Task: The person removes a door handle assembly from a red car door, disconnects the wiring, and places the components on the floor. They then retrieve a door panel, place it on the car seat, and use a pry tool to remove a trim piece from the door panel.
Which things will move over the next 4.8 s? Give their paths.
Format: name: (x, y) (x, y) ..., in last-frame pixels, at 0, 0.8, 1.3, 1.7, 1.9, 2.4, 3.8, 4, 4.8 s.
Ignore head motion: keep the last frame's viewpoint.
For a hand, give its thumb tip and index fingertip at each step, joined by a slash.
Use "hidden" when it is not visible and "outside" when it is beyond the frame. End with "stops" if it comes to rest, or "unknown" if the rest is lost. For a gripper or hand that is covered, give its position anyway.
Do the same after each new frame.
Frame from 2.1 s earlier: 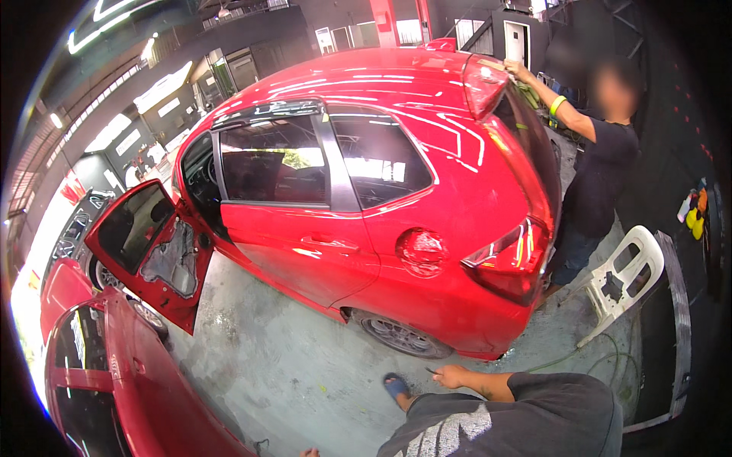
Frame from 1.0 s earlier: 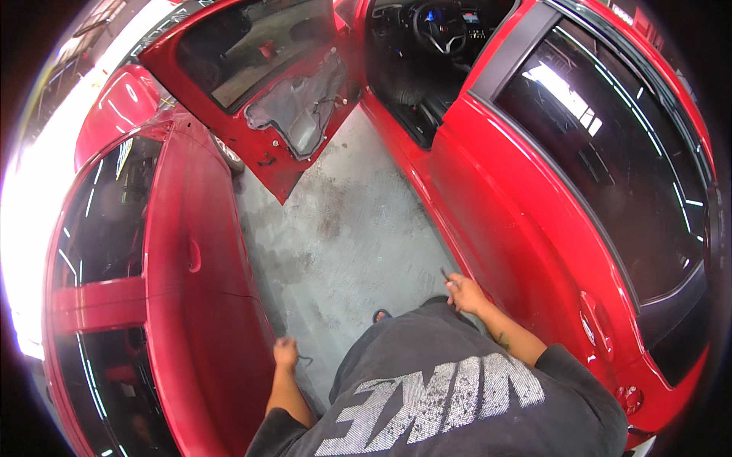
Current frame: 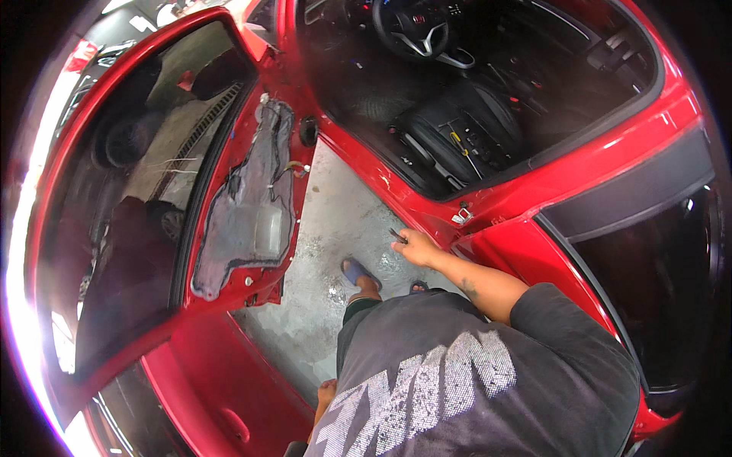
slim black pry tool and small wrench: (398, 236) (430, 175) (467, 173) (491, 180) (500, 182) (485, 170) (461, 128) (459, 97) (464, 115)
black window switch panel: (475, 138) (475, 138) (475, 138) (475, 138) (475, 138) (477, 142) (464, 92) (470, 66) (475, 83)
left hand: (334, 378)/(335, 381) (290, 254)/(290, 254) (298, 264)/(294, 267) (303, 242)/(300, 243) (299, 239)/(296, 241) (305, 249)/(299, 250) (304, 251)/(298, 256) (302, 261)/(296, 266) (296, 258)/(290, 261)
right hand: (393, 246)/(403, 246) (428, 160)/(424, 177) (476, 149)/(463, 157) (508, 166)/(496, 165) (512, 162)/(501, 165) (489, 152)/(486, 156) (478, 106)/(466, 100) (499, 73)/(469, 62) (480, 91)/(470, 87)

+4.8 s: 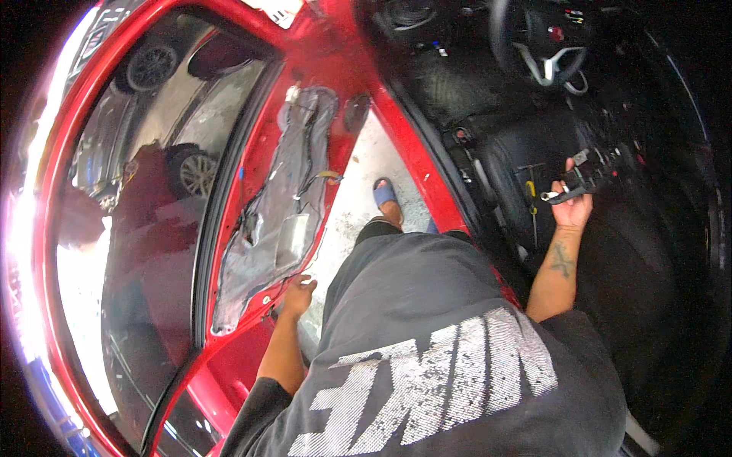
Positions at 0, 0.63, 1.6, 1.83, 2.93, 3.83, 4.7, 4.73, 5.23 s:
slim black pry tool and small wrench: (552, 197) (544, 222) (540, 205) (558, 203) (538, 220) (502, 227) (497, 224) stops
black window switch panel: (588, 174) (577, 211) (563, 195) (573, 186) (558, 197) stops
left hand: (315, 284)/(308, 280) (313, 280)/(313, 276) (304, 273)/(305, 272) (308, 277)/(306, 275) (326, 260)/(323, 256) (323, 280)/(318, 274) (314, 296)/(308, 291) (314, 298)/(308, 293) (306, 317)/(302, 314)
right hand: (586, 179)/(576, 164) (579, 209)/(570, 212) (569, 195)/(560, 195) (581, 192)/(572, 192) (562, 201)/(556, 205) (501, 219)/(501, 221) (496, 225)/(494, 227) (495, 225)/(492, 227) (492, 215)/(489, 219)

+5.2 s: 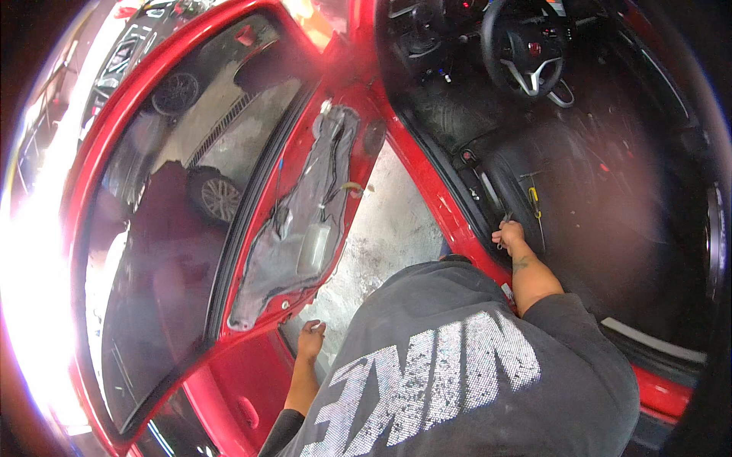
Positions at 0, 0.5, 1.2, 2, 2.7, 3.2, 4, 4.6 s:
slim black pry tool and small wrench: (504, 225) (485, 272) (485, 269) (487, 274) (485, 265) (482, 268) (458, 280) (421, 397)
left hand: (323, 324)/(319, 322) (353, 376)/(356, 378) (355, 362)/(359, 359) (350, 347)/(351, 347) (344, 341)/(347, 341) (354, 349)/(355, 348) (348, 294)/(349, 292) (360, 285)/(360, 281)
right hand: (502, 221)/(500, 226) (479, 271)/(479, 274) (480, 268)/(479, 270) (484, 258)/(484, 278) (487, 253)/(479, 267) (482, 254)/(475, 268) (453, 282)/(455, 294) (413, 398)/(410, 397)

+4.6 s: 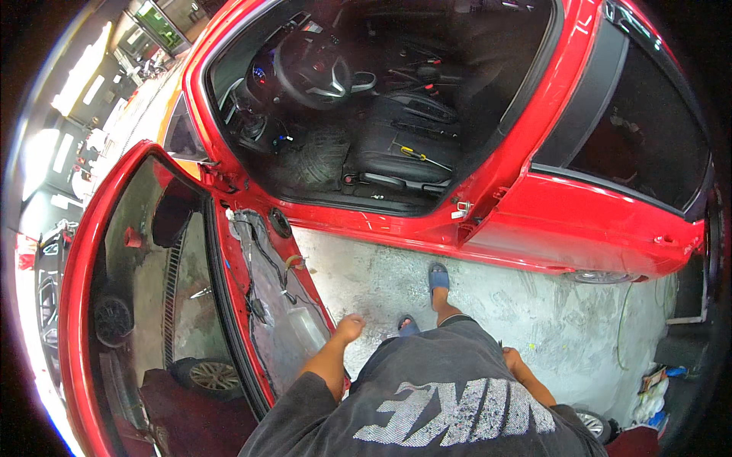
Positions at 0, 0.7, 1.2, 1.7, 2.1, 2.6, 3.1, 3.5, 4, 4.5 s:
slim black pry tool and small wrench: (501, 347) (493, 302) hidden hidden hidden (558, 312) (438, 320) (368, 340) (367, 367) (381, 356)
left hand: (365, 322)/(363, 320) (351, 314)/(348, 316) (391, 256)/(384, 256) (396, 291)/(395, 290) (432, 345)/(426, 345) (489, 345)/(482, 342) (448, 322)/(440, 307) (375, 339)/(381, 352) (378, 364)/(383, 372) (389, 350)/(395, 361)
right hand: (496, 354)/(495, 357) (487, 309)/(488, 311) (500, 278)/(495, 282) (519, 319)/(516, 329) (548, 354)/(545, 357) (560, 317)/(562, 317) (441, 324)/(435, 322) (409, 248)/(409, 247) (421, 161)/(426, 153) (418, 162)/(425, 156)

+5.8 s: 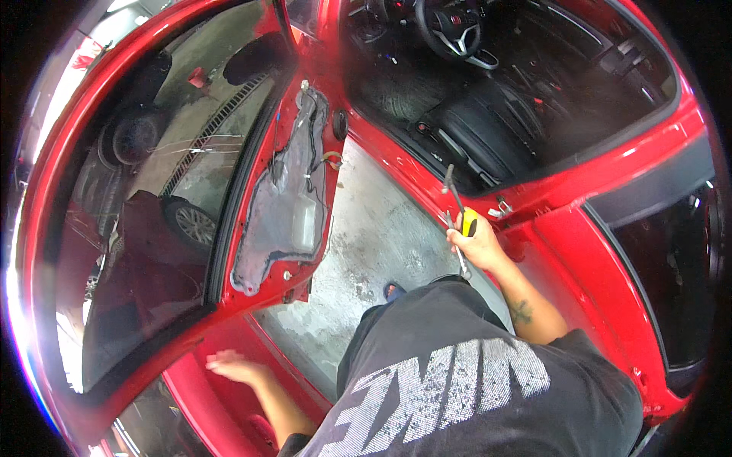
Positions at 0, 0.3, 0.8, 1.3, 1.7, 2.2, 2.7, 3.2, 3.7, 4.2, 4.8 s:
yellow screwdriver and T-handle wrench: (467, 224) (466, 294) outside outside outside outside outside outside outside outside outside
red car door without inner panel: (244, 189) (243, 194) (225, 274) outside outside hidden hidden hidden hidden hidden hidden
left hand: (209, 365)/(214, 352) (138, 369)/(136, 348) (177, 446)/(170, 435) unknown
right hand: (450, 233)/(458, 231) (465, 307)/(467, 300) outside outside outside outside outside outside outside outside outside

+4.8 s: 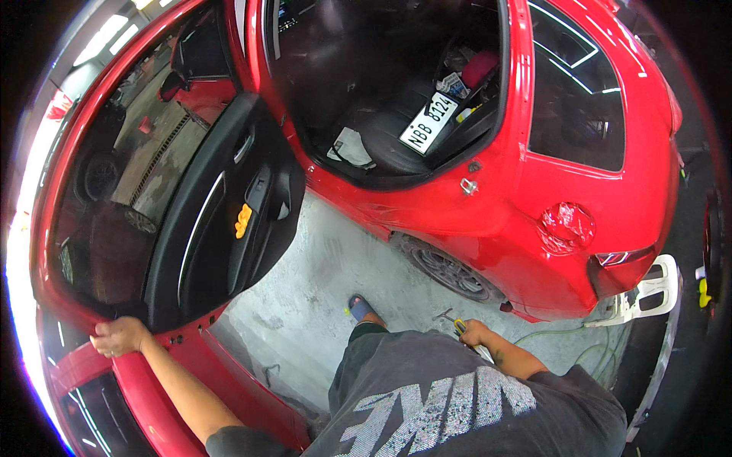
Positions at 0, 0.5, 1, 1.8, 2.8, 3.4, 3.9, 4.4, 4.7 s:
yellow screwdriver and T-handle wrench: (460, 327) (422, 278) (376, 236) (376, 203) (387, 213) (391, 150) (408, 134) stops
red car door with black inner panel: (189, 189) (166, 187) (162, 183) (198, 133) stops
small orange cloth: (242, 221) (242, 221) (242, 221) (227, 230) (367, 114) stops
left hand: (98, 320)/(95, 331) (84, 316)/(90, 317) (81, 320)/(84, 316) (227, 226)/(224, 236) (309, 173)/(306, 165) (263, 248)/(258, 250) (292, 317)/(287, 324) (301, 321)/(297, 329) (293, 310)/(289, 319)
right hand: (462, 341)/(465, 336) (429, 289)/(432, 286) (383, 241)/(382, 236) (382, 209)/(383, 208) (385, 221)/(389, 218) (382, 156)/(387, 153) (405, 140)/(404, 133) (403, 146)/(402, 143) (404, 143)/(407, 141)

